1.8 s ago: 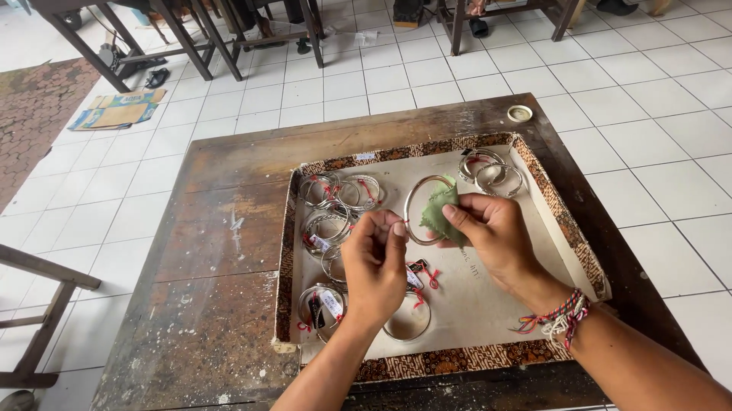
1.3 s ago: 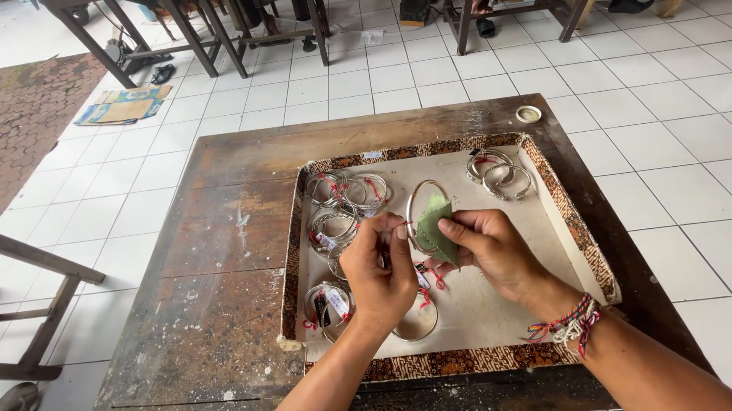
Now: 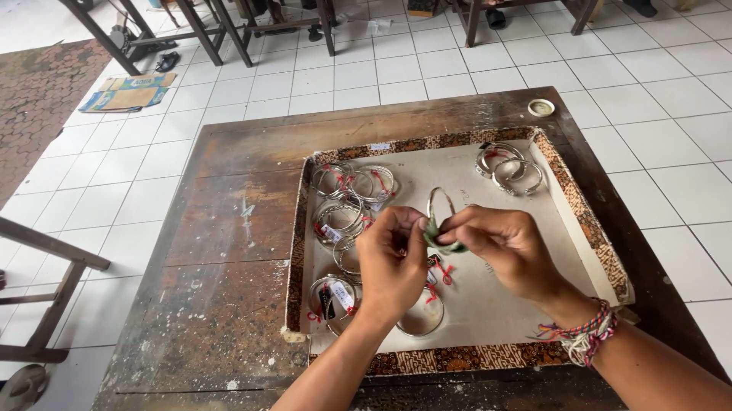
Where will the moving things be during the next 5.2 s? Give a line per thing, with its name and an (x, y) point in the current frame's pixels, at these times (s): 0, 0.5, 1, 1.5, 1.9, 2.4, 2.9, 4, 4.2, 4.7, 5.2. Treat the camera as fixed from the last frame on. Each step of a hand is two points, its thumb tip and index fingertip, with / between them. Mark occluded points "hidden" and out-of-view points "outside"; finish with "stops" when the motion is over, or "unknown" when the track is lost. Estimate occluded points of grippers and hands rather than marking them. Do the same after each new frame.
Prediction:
green polishing cloth: (439, 237) (465, 238) (461, 242) (452, 243) (449, 240) (452, 244) (455, 241) (448, 247) (471, 193) (462, 219) (448, 227)
thin silver bangle with tag: (441, 217) (457, 226) (449, 222) (448, 223) (440, 221) (444, 230) (446, 227) (457, 238) (457, 231) (453, 232) (454, 247)
left hand: (423, 219)/(427, 225) (434, 231)/(433, 236) (422, 229)/(421, 229) (426, 235)/(429, 231) (412, 222)/(412, 221) (435, 237)/(434, 236) (435, 237)/(436, 241) (426, 217)/(433, 228) (412, 217)/(418, 225) (417, 219)/(421, 227) (440, 234)/(442, 242)
right hand: (455, 230)/(438, 241) (450, 230)/(451, 227) (449, 227)/(451, 229) (453, 226)/(448, 225) (449, 228)/(447, 226) (449, 229)/(447, 233) (456, 225)/(448, 226) (450, 231)/(445, 240) (494, 182)/(482, 181) (470, 213)/(464, 196) (451, 227)/(452, 230)

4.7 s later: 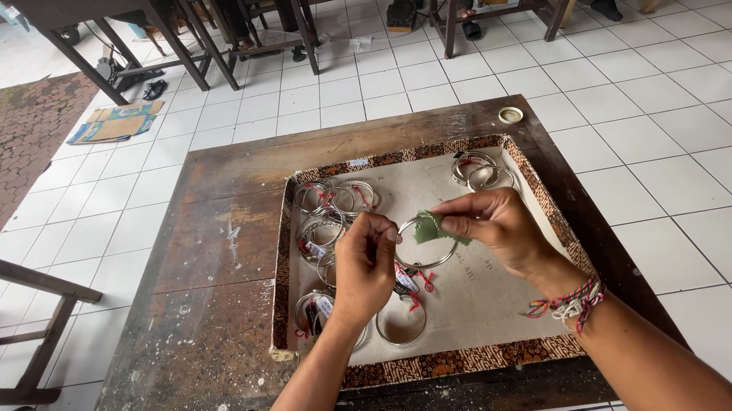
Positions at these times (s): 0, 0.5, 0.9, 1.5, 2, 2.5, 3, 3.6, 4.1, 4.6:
green polishing cloth: (436, 228) (421, 238) (423, 222) (425, 219) (419, 236) (422, 220) (420, 225) (442, 207) (430, 216) (446, 202)
thin silver bangle with tag: (427, 242) (428, 256) (428, 247) (427, 243) (424, 256) (432, 240) (435, 237) (449, 238) (455, 227) (454, 228)
left hand: (391, 232)/(396, 239) (414, 245)/(416, 253) (410, 241)/(412, 250) (412, 246)/(411, 253) (418, 244)/(413, 258) (423, 261)/(423, 267) (426, 261)/(426, 261) (441, 267)/(447, 268) (414, 264)/(444, 250) (434, 264)/(444, 263)
right hand: (442, 223)/(436, 206) (424, 238)/(425, 240) (432, 216)/(430, 213) (428, 220)/(430, 214) (434, 227)/(416, 223) (428, 223)/(419, 224) (421, 239)/(418, 247) (446, 211)/(441, 200) (431, 227)/(420, 226) (447, 211)/(440, 214)

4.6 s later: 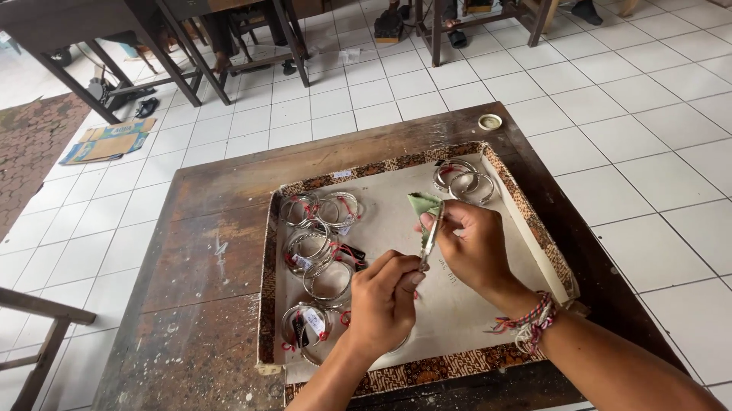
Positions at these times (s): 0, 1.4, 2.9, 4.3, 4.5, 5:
green polishing cloth: (424, 209) (410, 221) (401, 252) (394, 252) (411, 220) (402, 226)
thin silver bangle with tag: (432, 234) (421, 244) (411, 268) (406, 269) (416, 245) (418, 235)
left hand: (413, 270)/(423, 268) (418, 274)/(421, 279) (408, 262)/(406, 283) (406, 262)/(400, 281) (413, 266)/(413, 276) (414, 270)/(413, 272)
right hand: (425, 217)/(419, 221) (410, 225)/(403, 219) (411, 243)/(403, 247) (410, 249)/(393, 249) (417, 224)/(406, 223) (396, 230)/(410, 249)

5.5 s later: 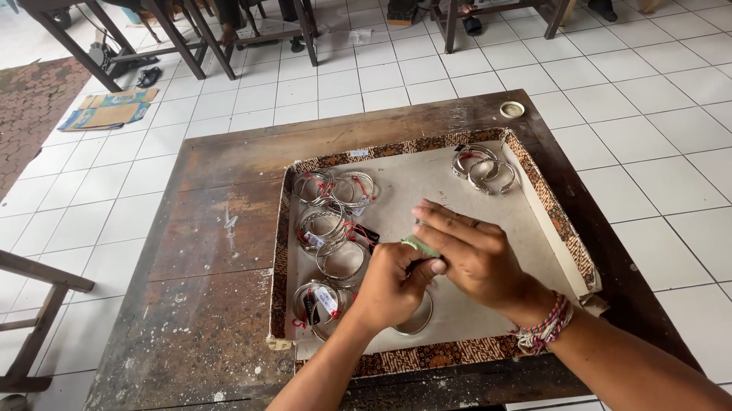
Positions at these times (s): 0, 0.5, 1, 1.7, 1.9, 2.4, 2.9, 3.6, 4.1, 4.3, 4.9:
green polishing cloth: (420, 245) (428, 210) (412, 238) (417, 236) (431, 217) (416, 226) (428, 212) (423, 211) (424, 209) (418, 220) (509, 171)
thin silver bangle with tag: (421, 239) (433, 237) (418, 256) (426, 252) (437, 241) (426, 247) (432, 241) (440, 222) (434, 229) (432, 224) (493, 177)
left hand: (439, 263)/(429, 276) (429, 248)/(429, 263) (410, 240)/(406, 267) (428, 246)/(419, 270) (425, 249)/(427, 262) (426, 245)/(424, 263) (422, 239)/(426, 257) (423, 250)/(431, 254) (427, 247)/(425, 259) (424, 243)/(421, 248) (406, 232)/(395, 212)
right hand: (422, 248)/(415, 231) (443, 215)/(428, 206) (432, 240)/(412, 235) (434, 232)/(424, 234) (440, 216)/(433, 215) (434, 222)/(419, 223) (440, 221)/(428, 213) (423, 220)/(412, 209) (429, 215)/(427, 207) (410, 226)/(413, 233) (515, 174)/(514, 157)

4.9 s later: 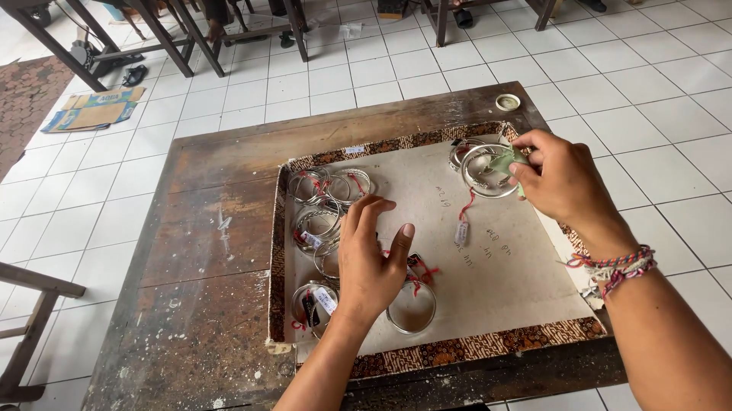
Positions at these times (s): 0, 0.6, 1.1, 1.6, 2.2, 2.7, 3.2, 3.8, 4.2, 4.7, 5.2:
green polishing cloth: (509, 163) (532, 156) (499, 155) (464, 204) (465, 195) (457, 201) (444, 212) (442, 195) (450, 186) (438, 191) (435, 226)
wide silver cuff bracelet with tags: (411, 307) (411, 307) (411, 307) (424, 304) (426, 280) (427, 256) (430, 231) (435, 222) (445, 222) (428, 229) (432, 240)
left hand: (407, 229)/(395, 208) (406, 230)/(396, 211) (358, 188)/(361, 191) (451, 344)/(427, 280) (394, 314)/(411, 287) (428, 262)/(444, 248) (412, 217)/(413, 208) (411, 224)/(420, 208) (443, 233)/(440, 231) (440, 234)/(438, 245) (445, 241)/(442, 246)
right hand: (515, 167)/(513, 149) (527, 152)/(530, 158) (501, 151)/(496, 144) (457, 206)/(452, 193) (465, 189)/(467, 179) (456, 195)/(444, 191) (446, 207)/(436, 197) (448, 203)/(438, 183) (454, 199)/(446, 175) (447, 204)/(445, 183) (439, 229)/(425, 224)

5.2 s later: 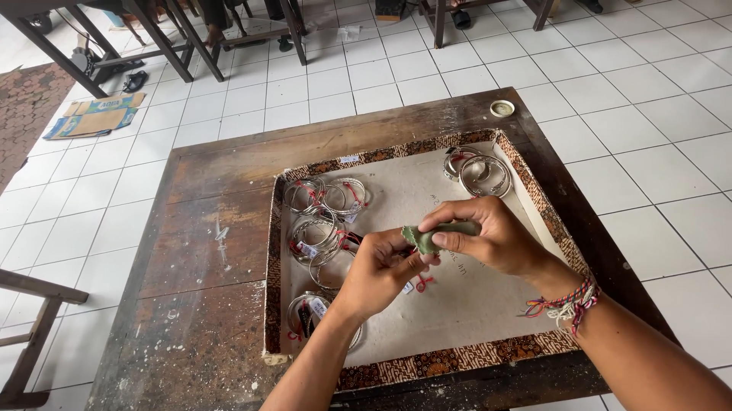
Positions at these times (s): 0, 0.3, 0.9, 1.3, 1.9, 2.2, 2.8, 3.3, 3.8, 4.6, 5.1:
green polishing cloth: (428, 237) (431, 238) (421, 237) (443, 240) (440, 233) (437, 245) (442, 249) (452, 264) (438, 265) (449, 247) (444, 263)
wide silver cuff bracelet with tags: (424, 251) (420, 253) (421, 249) (427, 247) (429, 242) (427, 251) (431, 258) (438, 266) (433, 268) (434, 255) (430, 262)
left hand: (438, 253)/(436, 257) (439, 261)/(431, 268) (443, 253)/(438, 263) (430, 251)/(432, 246) (439, 257)/(428, 241) (428, 255)/(425, 263) (431, 265)/(432, 274) (430, 268)/(431, 282) (428, 267)/(431, 280) (425, 254)/(428, 265) (428, 258)/(432, 267)
right hand: (432, 240)/(418, 235) (429, 234)/(424, 227) (426, 232)/(420, 231) (440, 234)/(438, 242) (445, 223)/(441, 228) (438, 243)/(438, 245) (439, 243)/(446, 258) (448, 260)/(455, 274) (433, 267)/(450, 273) (438, 231)/(442, 250) (435, 255)/(440, 266)

